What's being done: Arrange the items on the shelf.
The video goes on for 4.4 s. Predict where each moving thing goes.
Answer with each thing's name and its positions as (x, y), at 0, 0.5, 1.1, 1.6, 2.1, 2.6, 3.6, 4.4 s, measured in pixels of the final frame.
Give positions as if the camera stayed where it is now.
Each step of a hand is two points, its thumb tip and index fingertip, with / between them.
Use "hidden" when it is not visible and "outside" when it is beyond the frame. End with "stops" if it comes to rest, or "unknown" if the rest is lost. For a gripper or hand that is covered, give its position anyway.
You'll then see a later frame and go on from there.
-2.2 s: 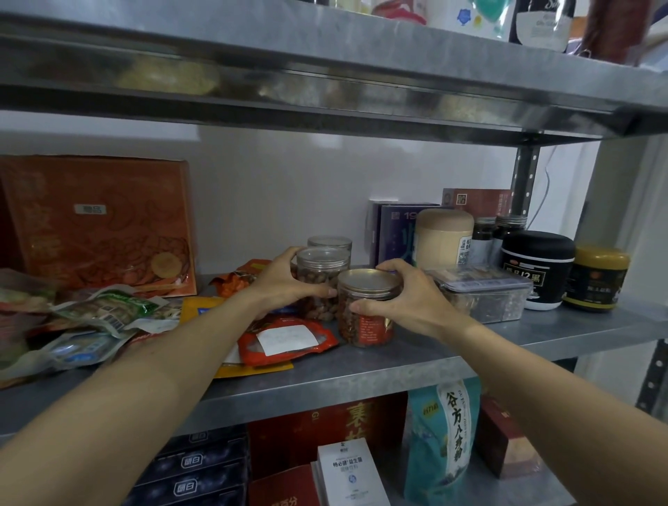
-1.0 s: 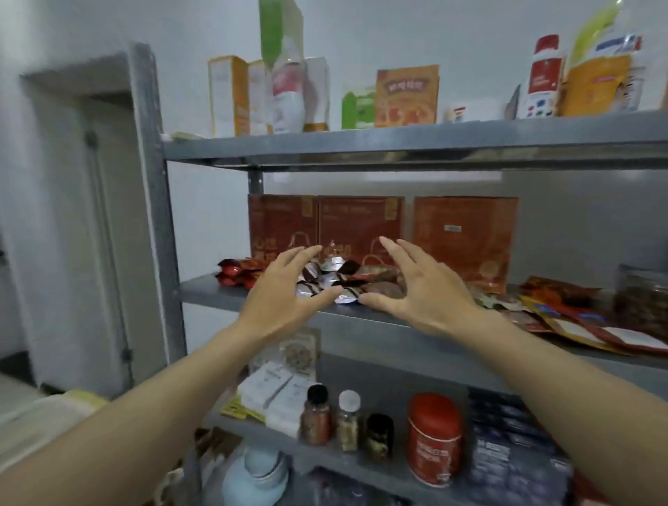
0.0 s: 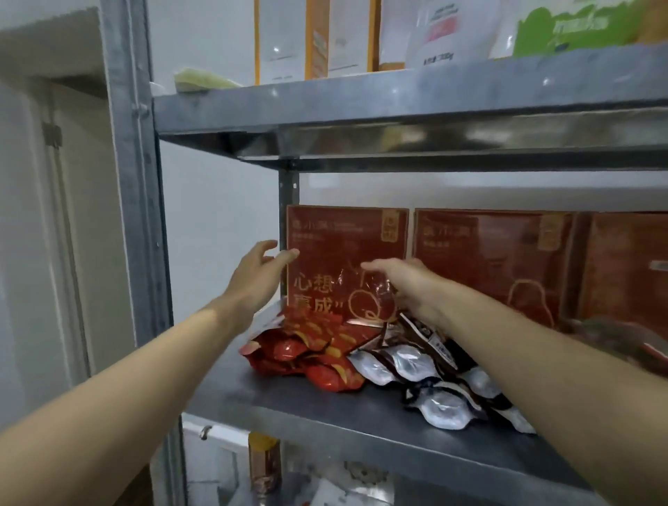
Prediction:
dark red gift box: (347, 263) (344, 262) (333, 261) stops
dark red gift box: (493, 266) (493, 266) (493, 266) (493, 266) (493, 266) (493, 266) (481, 276) (459, 273)
left hand: (294, 246)/(279, 240) (297, 240)/(291, 252) (294, 251)/(292, 255) (295, 249)/(285, 242) (350, 260)/(329, 215) (434, 282)/(414, 213) (432, 283)/(431, 205) (410, 247)/(407, 201)
right hand: (353, 266)/(370, 269) (334, 272)/(365, 274) (341, 281)/(347, 281) (344, 277)/(360, 273) (388, 284)/(421, 208) (509, 283)/(556, 204) (534, 290)/(547, 220) (507, 299)/(516, 222)

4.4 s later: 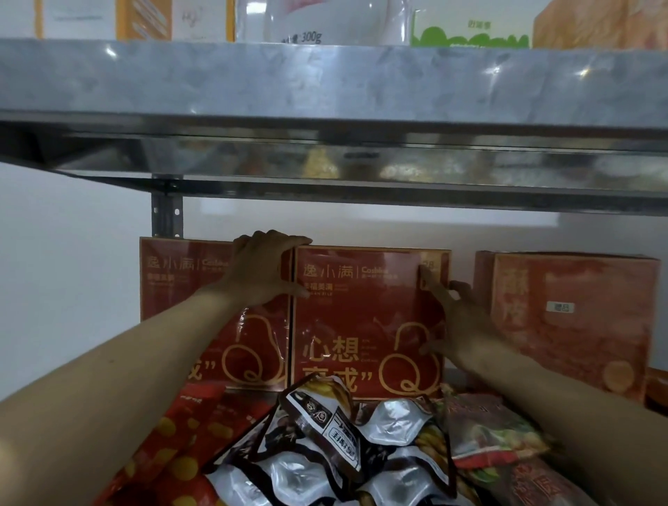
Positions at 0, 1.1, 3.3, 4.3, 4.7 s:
orange cashew gift box: (572, 326) (572, 326) (502, 320) (512, 319) (512, 319)
left hand: (312, 292)/(309, 235) (331, 285)/(321, 214) (462, 287)/(453, 252) (503, 286)/(465, 221) (460, 310)/(416, 224)
right hand: (420, 350)/(425, 263) (419, 335)/(450, 242) (579, 335)/(617, 261) (605, 354)/(621, 246) (536, 391)/(525, 265)

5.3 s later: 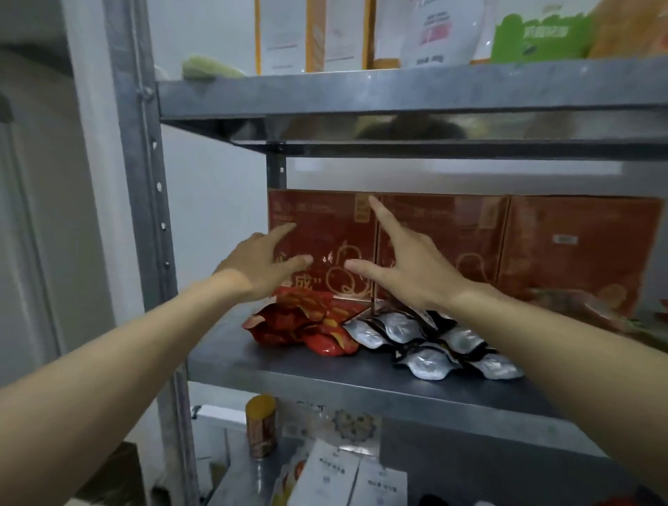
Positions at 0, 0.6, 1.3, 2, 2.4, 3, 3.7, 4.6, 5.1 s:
red pouch with yellow chestnut print: (269, 334) (266, 331) (270, 324) (264, 275) (265, 270) (285, 265) hidden hidden hidden
red pouch with yellow chestnut print: (289, 311) (280, 306) (285, 297) (294, 260) (289, 258) (310, 249) (238, 254) (202, 262) (164, 238)
left hand: (313, 253)/(295, 220) (276, 280)/(281, 292) (267, 287)/(277, 261) (271, 269)/(270, 255) (275, 270)/(270, 254) (281, 267)/(280, 251) (264, 270)/(255, 247) (268, 278)/(232, 241) (318, 310)/(299, 264)
right hand: (346, 261)/(371, 193) (276, 294)/(292, 294) (289, 295)/(307, 268) (299, 300)/(338, 223) (301, 299)/(333, 223) (322, 287)/(370, 216) (262, 293)/(310, 223) (277, 287)/(326, 212) (311, 342)/(322, 286)

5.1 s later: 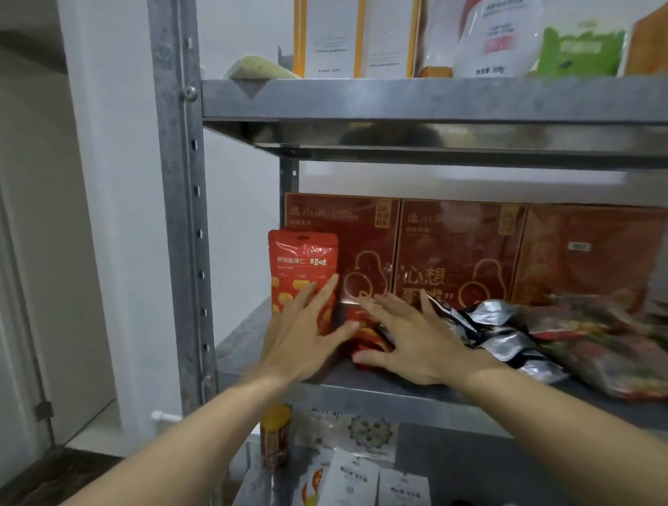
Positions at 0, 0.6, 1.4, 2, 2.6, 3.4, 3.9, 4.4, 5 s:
red pouch with yellow chestnut print: (362, 336) (375, 337) (323, 306) (300, 298) (300, 299) (296, 294) stops
black and white chestnut pouch: (452, 318) (452, 318) (452, 318) (452, 318) (452, 318) (452, 318) (438, 308) (450, 299) (430, 268)
left hand: (357, 318)/(332, 271) (375, 336)/(358, 305) (308, 339)/(292, 296) (284, 316)/(274, 282) (318, 326)/(262, 261) (425, 292)/(406, 273) (426, 290)/(423, 303) (432, 311)/(429, 279) (426, 267)/(413, 257)
right hand: (352, 352)/(355, 293) (379, 344)/(395, 339) (331, 317)/(343, 295) (313, 312)/(319, 292) (325, 321)/(355, 259) (461, 272)/(470, 263) (423, 300)/(441, 312) (459, 283)/(474, 299) (426, 238)/(425, 231)

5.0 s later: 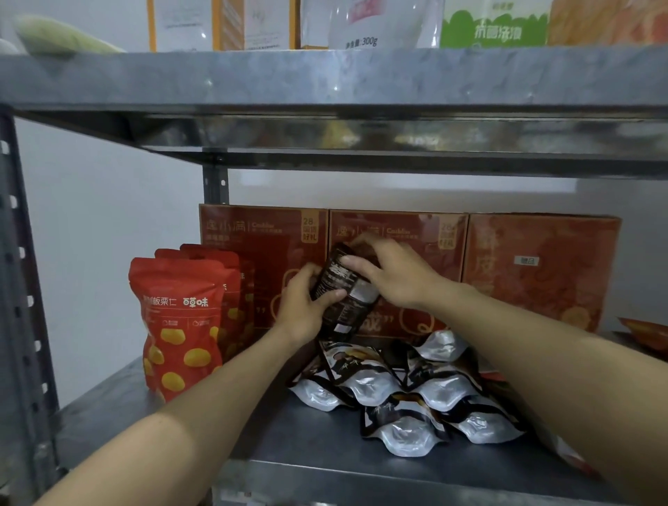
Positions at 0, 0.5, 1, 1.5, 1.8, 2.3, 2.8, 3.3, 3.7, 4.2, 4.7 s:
black and white chestnut pouch: (347, 292) (345, 268) (325, 256) (311, 282) (304, 297) stops
black and white chestnut pouch: (360, 373) (360, 373) (360, 373) (360, 373) (360, 373) (360, 373) (356, 373) (364, 347) (326, 286) (296, 312) (299, 309)
left hand: (349, 289)/(335, 278) (337, 263)/(312, 243) (323, 272)/(324, 256) (296, 294)/(293, 275) (294, 310)/(293, 295) (300, 311)/(282, 288) (342, 325)/(327, 345) (347, 328)/(334, 338) (296, 289)/(297, 269) (284, 331)/(283, 295) (288, 340)/(290, 293)
right hand: (340, 257)/(345, 248) (348, 257)/(347, 250) (338, 280)/(351, 254) (309, 314)/(319, 290) (302, 329)/(314, 305) (322, 313)/(341, 297) (336, 343)/(363, 338) (347, 338)/(382, 323) (318, 303)/(345, 283) (294, 325)/(306, 313) (298, 324)/(312, 307)

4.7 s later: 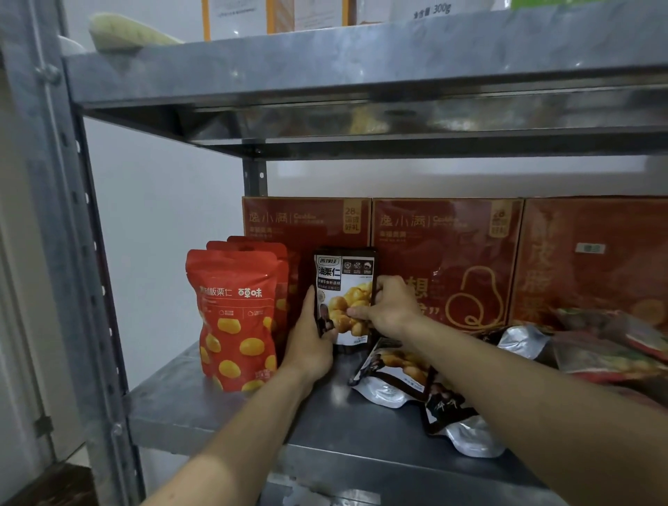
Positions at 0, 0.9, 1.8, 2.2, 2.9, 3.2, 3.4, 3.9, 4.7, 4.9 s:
black and white chestnut pouch: (391, 376) (391, 376) (382, 314) (345, 312) (340, 311) (347, 307) stops
black and white chestnut pouch: (522, 341) (522, 341) (522, 341) (522, 341) (522, 341) (526, 344) (528, 346) (532, 349) (495, 263) (424, 283)
left hand: (334, 331)/(335, 283) (390, 338)/(364, 295) (375, 355)/(341, 266) (342, 353)/(304, 275) (347, 348)/(286, 275) (358, 340)/(326, 283) (386, 334)/(357, 279) (507, 316)/(474, 314) (435, 309)/(423, 240) (369, 314)/(362, 242)
right hand: (343, 315)/(357, 297) (386, 361)/(402, 285) (389, 325)/(426, 237) (360, 322)/(379, 248) (366, 318)/(395, 243) (392, 328)/(409, 251) (429, 331)/(444, 257) (489, 314)/(519, 305) (458, 326)/(498, 235) (392, 336)/(436, 239)

